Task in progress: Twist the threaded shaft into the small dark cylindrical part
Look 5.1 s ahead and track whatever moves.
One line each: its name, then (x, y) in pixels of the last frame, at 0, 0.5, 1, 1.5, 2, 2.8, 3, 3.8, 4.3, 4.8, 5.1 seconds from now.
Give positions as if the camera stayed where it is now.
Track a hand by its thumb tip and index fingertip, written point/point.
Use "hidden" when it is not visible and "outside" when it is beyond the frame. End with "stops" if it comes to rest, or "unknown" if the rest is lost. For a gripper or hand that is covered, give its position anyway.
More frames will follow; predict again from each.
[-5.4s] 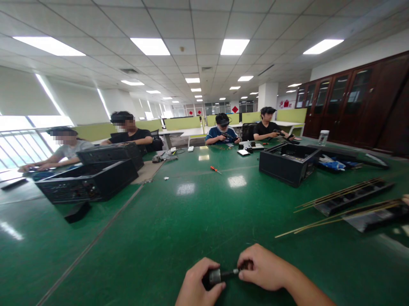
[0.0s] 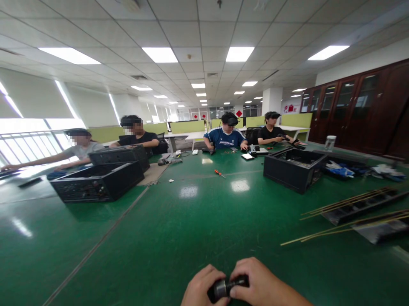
left hand: (222, 300)/(227, 287) (223, 297)/(228, 279) (222, 296)/(228, 278) (221, 297)/(227, 278) (222, 296)/(227, 277) (222, 295)/(227, 277) (222, 294)/(227, 277) (221, 293)/(225, 274) stops
right hand: (233, 296)/(229, 288) (232, 291)/(230, 287) (234, 292)/(231, 287) (235, 291)/(231, 287) (235, 291)/(232, 287) (237, 289)/(234, 286) (238, 288)/(235, 285) (239, 286)/(238, 284) (240, 286)/(238, 283) stops

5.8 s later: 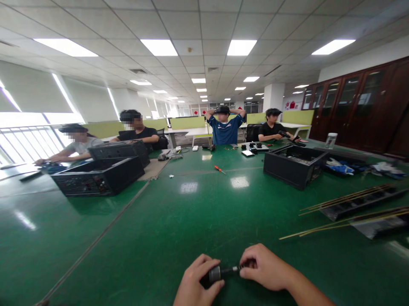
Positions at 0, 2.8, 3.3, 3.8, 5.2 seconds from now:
small dark cylindrical part: hidden hidden hidden (173, 279) (217, 276)
right hand: (243, 275)/(240, 273) (241, 295)/(230, 288) (241, 298)/(230, 289) (237, 293)/(226, 273) (232, 279)/(228, 275)

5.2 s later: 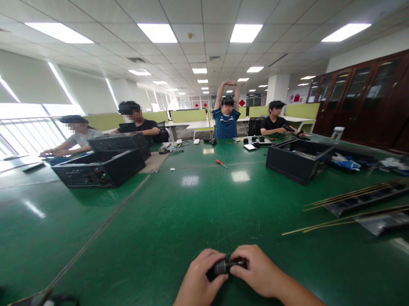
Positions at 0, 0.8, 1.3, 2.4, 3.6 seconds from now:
right hand: (233, 271)/(229, 268) (233, 271)/(230, 269) (233, 270)/(231, 269) (238, 267)/(235, 266) (245, 263)/(242, 263)

